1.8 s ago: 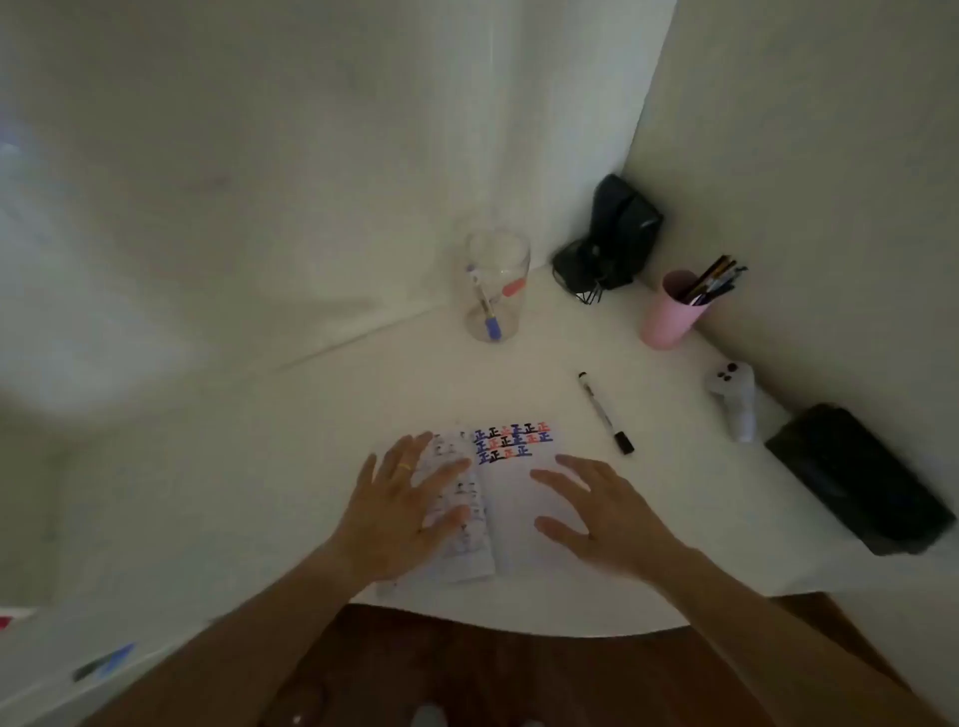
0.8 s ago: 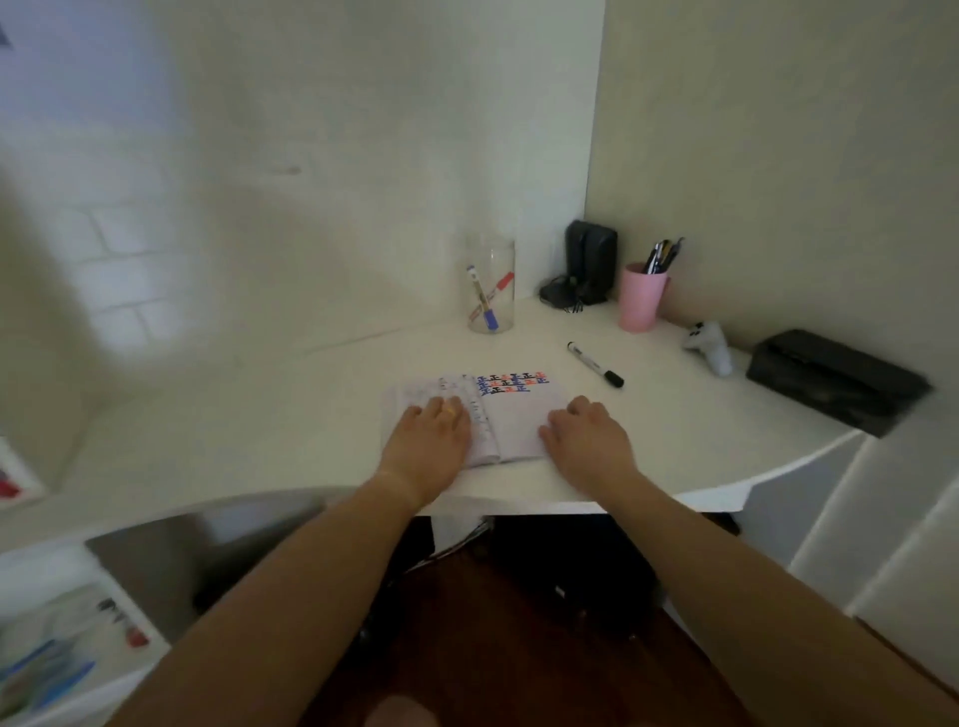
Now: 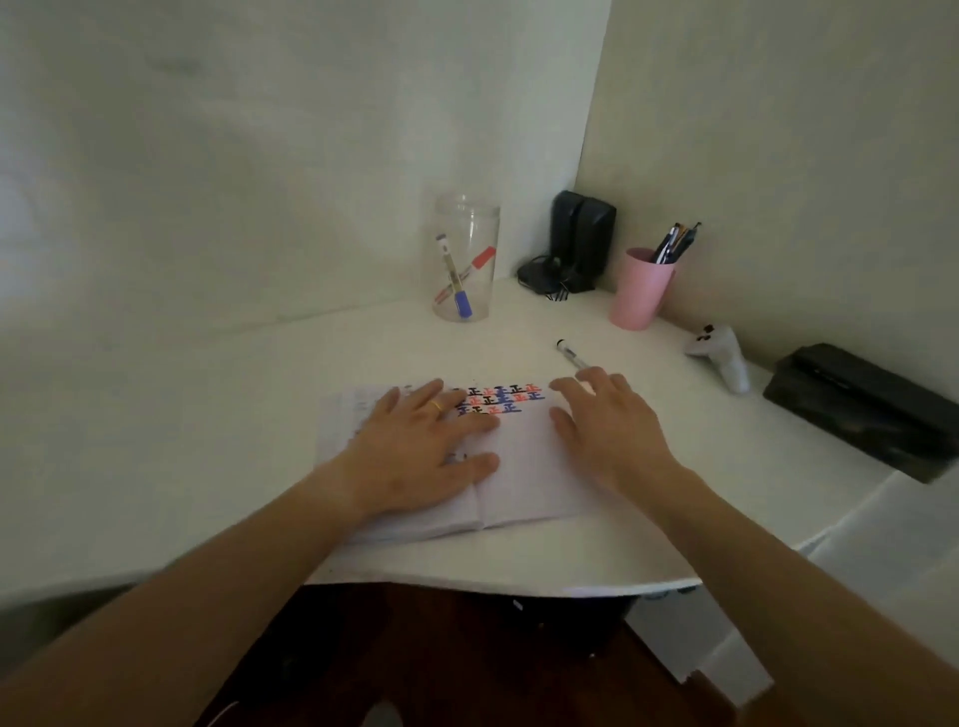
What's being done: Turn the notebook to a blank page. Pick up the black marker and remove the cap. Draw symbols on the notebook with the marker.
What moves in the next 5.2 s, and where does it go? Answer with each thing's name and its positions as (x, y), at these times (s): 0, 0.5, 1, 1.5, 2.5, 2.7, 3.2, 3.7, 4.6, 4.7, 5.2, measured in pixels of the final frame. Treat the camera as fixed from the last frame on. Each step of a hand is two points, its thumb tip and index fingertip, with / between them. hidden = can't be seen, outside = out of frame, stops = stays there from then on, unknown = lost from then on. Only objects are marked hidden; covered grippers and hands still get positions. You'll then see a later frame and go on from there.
black whiteboard marker: (577, 361) (553, 348) (518, 352) (511, 332) (580, 322) (554, 330) (556, 344) (562, 361) stops
black marker cap: (595, 394) (554, 394) (510, 394) (469, 361) (482, 361) (450, 337) (449, 380) stops
left hand: (491, 455)/(494, 411) (472, 397)/(473, 380) (484, 410)/(466, 391) (480, 364)/(476, 364) (488, 361)/(474, 379) (451, 349)/(441, 365) (465, 382)/(463, 383) stops
right hand: (558, 408)/(556, 383) (572, 372)/(557, 355) (515, 332)/(506, 343) (507, 331)/(494, 341) (572, 311)/(553, 328) (546, 324)/(529, 339) (523, 354)/(520, 361) (519, 378)/(519, 379) stops

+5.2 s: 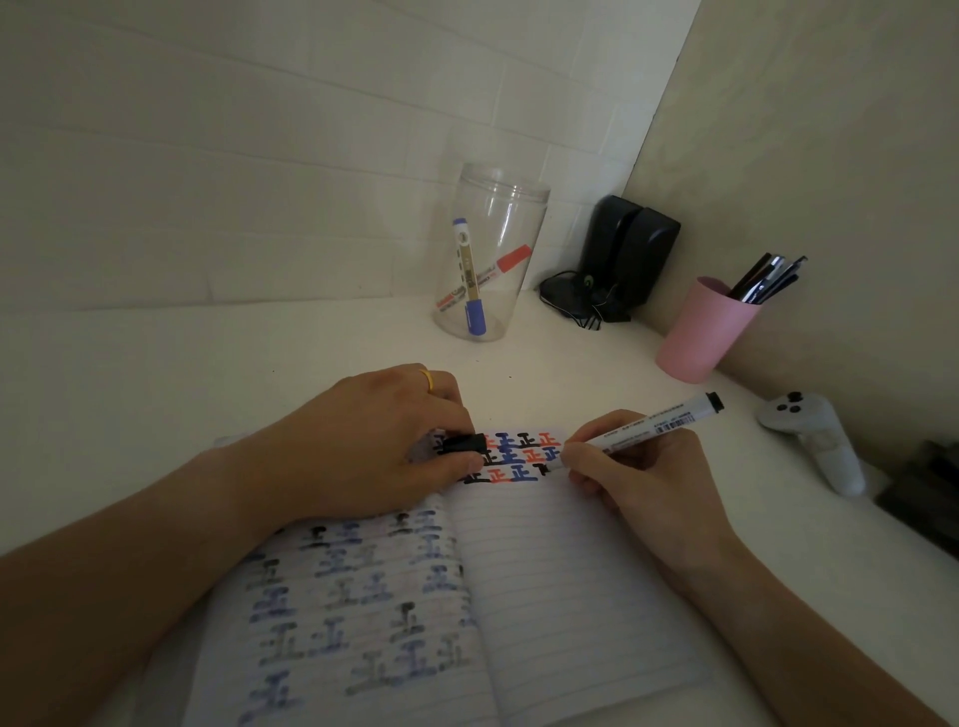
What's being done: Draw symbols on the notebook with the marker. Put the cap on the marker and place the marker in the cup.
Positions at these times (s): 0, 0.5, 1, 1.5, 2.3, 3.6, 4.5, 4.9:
black whiteboard marker: (632, 433) (627, 436) (641, 428) (614, 380) (573, 394) (543, 412) (543, 181) (512, 189)
black marker cap: (463, 444) (464, 444) (463, 445) (456, 392) (462, 379) (457, 401) (592, 106) (538, 140)
left hand: (488, 456)/(478, 450) (488, 456)/(478, 450) (487, 453)/(477, 449) (470, 399)/(489, 362) (470, 389)/(471, 361) (450, 352)/(437, 388) (384, 304)/(375, 327) (395, 317)/(382, 326)
right hand: (570, 452)/(568, 454) (561, 458)/(562, 462) (572, 452)/(575, 457) (594, 356)/(576, 343) (566, 386)/(545, 374) (563, 398)/(529, 385) (538, 187)/(600, 81) (528, 148)/(538, 124)

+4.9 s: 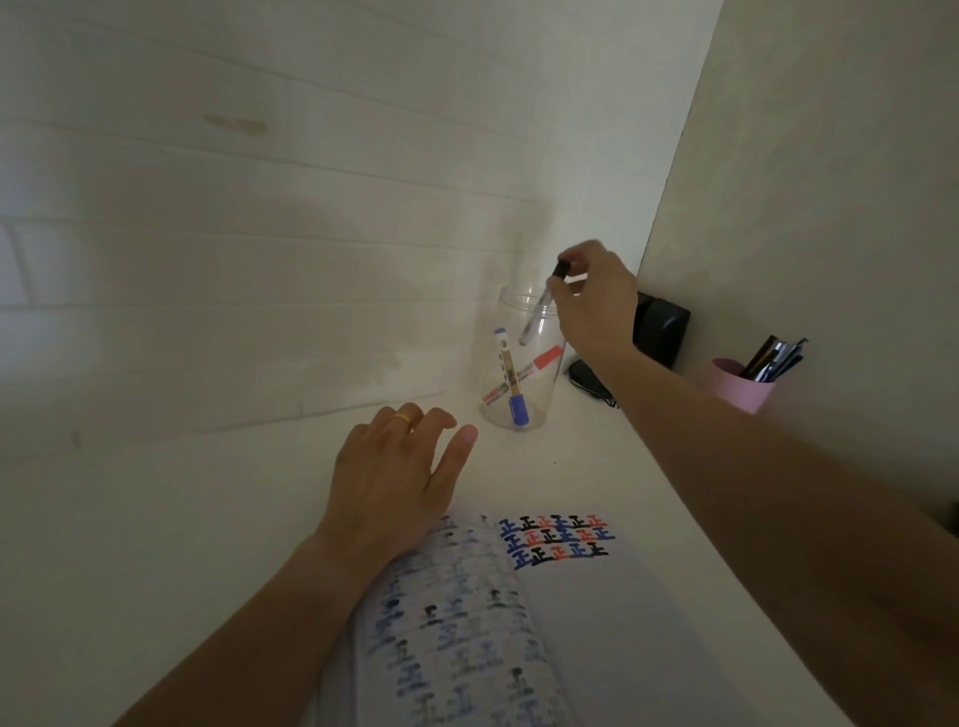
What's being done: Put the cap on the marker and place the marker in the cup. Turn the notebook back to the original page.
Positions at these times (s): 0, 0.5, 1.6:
black whiteboard marker: (542, 304) (519, 373) (519, 373)
black marker cap: (562, 270) (530, 344) (530, 344)
left hand: (466, 430)/(451, 433) (470, 439)/(458, 430) (510, 696)/(488, 599)
right hand: (555, 278)/(561, 259) (550, 324)/(550, 316) (614, 665)/(617, 599)

